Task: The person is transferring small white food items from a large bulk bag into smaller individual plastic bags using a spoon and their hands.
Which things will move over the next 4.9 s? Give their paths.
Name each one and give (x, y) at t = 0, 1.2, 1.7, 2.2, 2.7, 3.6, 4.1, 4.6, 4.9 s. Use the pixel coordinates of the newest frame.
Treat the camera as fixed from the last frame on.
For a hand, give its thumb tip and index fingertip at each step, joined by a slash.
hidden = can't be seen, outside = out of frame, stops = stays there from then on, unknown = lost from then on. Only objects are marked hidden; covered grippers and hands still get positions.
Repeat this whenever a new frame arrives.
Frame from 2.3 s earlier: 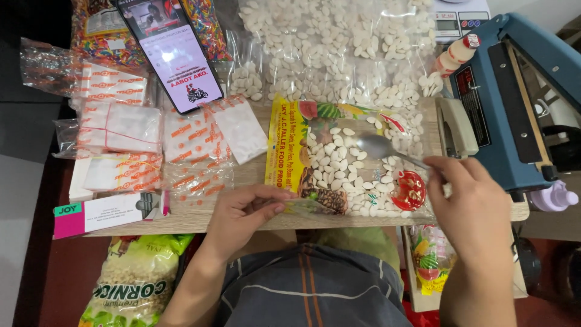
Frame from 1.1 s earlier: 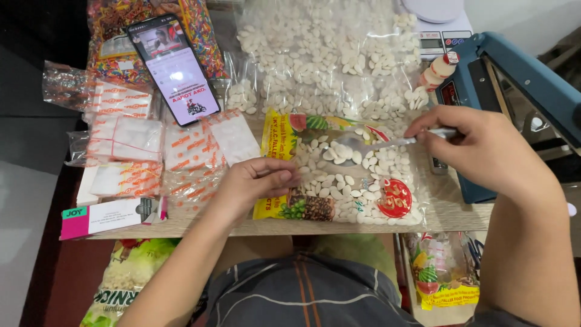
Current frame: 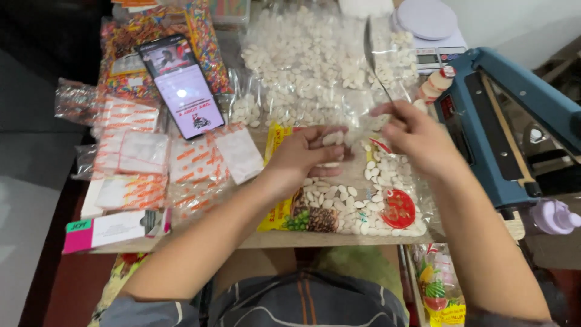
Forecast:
metal spoon: (381, 84) (394, 69) (393, 69) (403, 64) (375, 97) (349, 138) (376, 123) (403, 112) (415, 108)
small clear plastic bag for seeds: (350, 132) (353, 139) (348, 142) (320, 124) (287, 101) (300, 108) (303, 114) (310, 133) (310, 138)
left hand: (344, 150)/(342, 131) (334, 143)/(339, 139) (342, 152)/(343, 138) (325, 127)/(324, 112) (287, 100)/(284, 89) (308, 110)/(306, 97) (311, 117)/(309, 107) (310, 141)/(314, 133) (307, 147)/(311, 140)
right hand: (387, 129)/(379, 114) (363, 109)/(370, 112) (360, 113)/(369, 117) (414, 75)/(386, 85) (414, 88)/(418, 91) (373, 93)/(363, 115) (409, 73)/(392, 99) (461, 61)/(433, 89) (478, 58)/(446, 86)

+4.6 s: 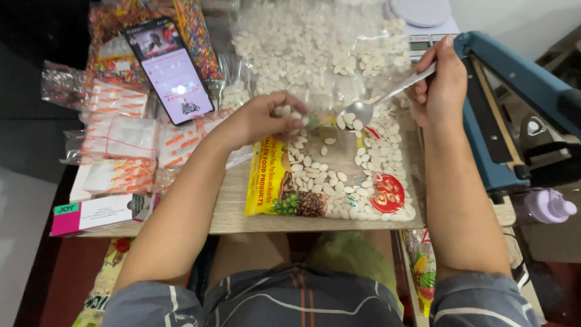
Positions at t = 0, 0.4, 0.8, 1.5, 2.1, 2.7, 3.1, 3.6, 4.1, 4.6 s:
metal spoon: (392, 94) (404, 90) (393, 87) (396, 69) (362, 119) (357, 128) (401, 86) (398, 52) (394, 84) (382, 90)
small clear plastic bag for seeds: (300, 115) (303, 121) (305, 126) (302, 109) (288, 89) (287, 90) (299, 117) (299, 109) (258, 83) (245, 74)
left hand: (299, 123)/(304, 116) (297, 129)/(301, 123) (301, 136)/(306, 128) (304, 125)/(307, 108) (294, 98)/(296, 87) (290, 90)/(297, 86) (304, 134)/(312, 116) (303, 125)/(310, 108) (275, 76)/(280, 59) (249, 58)/(266, 53)
right hand: (448, 40)/(421, 69) (464, 36)/(434, 66) (458, 37)/(426, 65) (497, 63)/(458, 65) (391, 60)/(373, 92) (372, 71)/(361, 102) (472, 37)/(437, 63) (484, 49)/(451, 51) (465, 44)/(438, 63) (441, 44)/(420, 68)

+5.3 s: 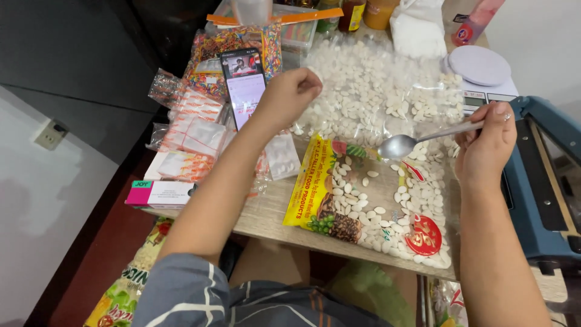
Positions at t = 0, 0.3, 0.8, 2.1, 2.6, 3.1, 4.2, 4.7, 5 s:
metal spoon: (436, 135) (436, 136) (434, 137) (437, 145) hidden hidden (446, 158) (418, 154) (397, 147)
small clear plastic bag for seeds: (307, 109) (301, 110) (302, 120) (296, 115) stops
small clear plastic bag for seeds: hidden hidden hidden (294, 162) (397, 165) (389, 173) (402, 137) (354, 85) (350, 94)
left hand: (319, 88)/(321, 90) (305, 95)/(311, 95) (304, 106)/(310, 108) (302, 162)/(307, 128) (376, 163)/(370, 159) (377, 175)/(382, 174) (379, 136)/(384, 131) (328, 94)/(333, 89) (331, 100)/(339, 98)
right hand: (502, 104)/(478, 121) (499, 106)/(476, 122) (493, 104)/(470, 123) (528, 113)/(486, 129) (424, 176)/(421, 148) (396, 173)/(418, 179) (447, 141)/(439, 143) (436, 124)/(422, 138) (416, 134)/(417, 139)

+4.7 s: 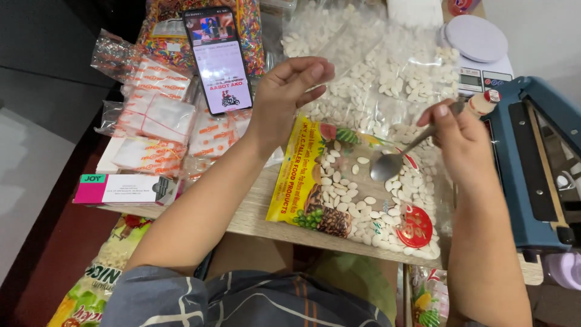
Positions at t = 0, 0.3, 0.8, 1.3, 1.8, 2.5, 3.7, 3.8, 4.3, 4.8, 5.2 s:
metal spoon: (416, 142) (392, 132) (369, 158) (403, 147) (464, 115) (446, 114) (503, 110) (495, 126) (457, 131) (426, 136) (429, 130)
small clear plastic bag for seeds: (350, 59) (344, 70) (353, 81) (350, 125) (356, 140) (358, 145) (353, 123) (354, 124) (365, 139) (371, 150) (377, 149)
left hand: (319, 70)/(324, 63) (322, 78)/(330, 75) (332, 90)/(337, 84) (343, 106)/(343, 107) (342, 124)/(344, 125) (343, 127)/(346, 130) (352, 123)/(357, 116) (350, 125)/(355, 116) (364, 144)/(370, 126) (373, 158)/(376, 138) (372, 153)/(377, 139)
right hand: (438, 109)/(422, 123) (414, 119)/(415, 123) (384, 139)/(379, 144) (427, 115)/(420, 121) (512, 87)/(501, 101) (491, 90)/(483, 100) outside/(563, 110) outside/(546, 111) (481, 134)/(459, 138) (394, 137)/(398, 133) (390, 138)/(398, 135)

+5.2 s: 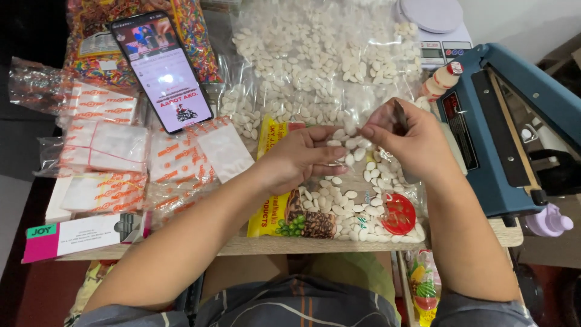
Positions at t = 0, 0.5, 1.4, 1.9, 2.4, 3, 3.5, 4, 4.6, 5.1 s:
metal spoon: (399, 116) (402, 117) (397, 117) (401, 115) (393, 116) (396, 120) (389, 121) (415, 136) (374, 120) (353, 140)
small clear plastic bag for seeds: (350, 144) (355, 148) (351, 146) (348, 137) (346, 136) (347, 137) (343, 140) (319, 108) (315, 118) (318, 122)
left hand: (345, 150)/(349, 132) (339, 152)/(350, 137) (344, 159)/(350, 132) (341, 147)/(343, 124) (334, 144)/(342, 124) (344, 144)/(343, 126) (346, 145)/(344, 128) (317, 109)/(325, 102) (301, 92)/(312, 100) (312, 99)/(319, 104)
right hand: (362, 130)/(369, 126) (360, 133)/(369, 121) (357, 133)/(366, 122) (362, 137)/(369, 120) (359, 140)/(362, 123) (365, 139)/(368, 123) (359, 142)/(363, 129) (453, 80)/(417, 101) (400, 86)/(382, 101) (372, 99)/(359, 118)

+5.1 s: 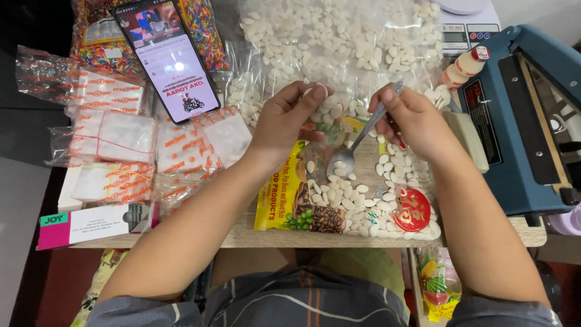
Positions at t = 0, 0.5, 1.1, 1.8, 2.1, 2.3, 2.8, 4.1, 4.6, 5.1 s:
metal spoon: (365, 132) (397, 117) (467, 76) (464, 85) (451, 92) (437, 105) (531, 90) hidden hidden (330, 141)
small clear plastic bag for seeds: (329, 113) (335, 116) (364, 138) (363, 136) (364, 137) (359, 139) (336, 115) (399, 52) (403, 55) (403, 55)
left hand: (323, 89)/(329, 94) (328, 101)/(337, 94) (347, 125)/(354, 121) (346, 127)/(346, 123) (350, 130)/(351, 128) (351, 130)/(353, 126) (325, 98)/(349, 95) (272, 67)/(291, 72) (250, 63)/(264, 58) (257, 90)/(261, 67)
right hand: (387, 88)/(373, 109) (441, 61)/(420, 88) (571, 41)/(514, 57) (560, 43)/(504, 63) (538, 58)/(493, 73) (528, 91)/(486, 92) (535, 69)/(509, 95) (395, 45)/(397, 42) (394, 39)/(400, 23) (271, 163)/(261, 163)

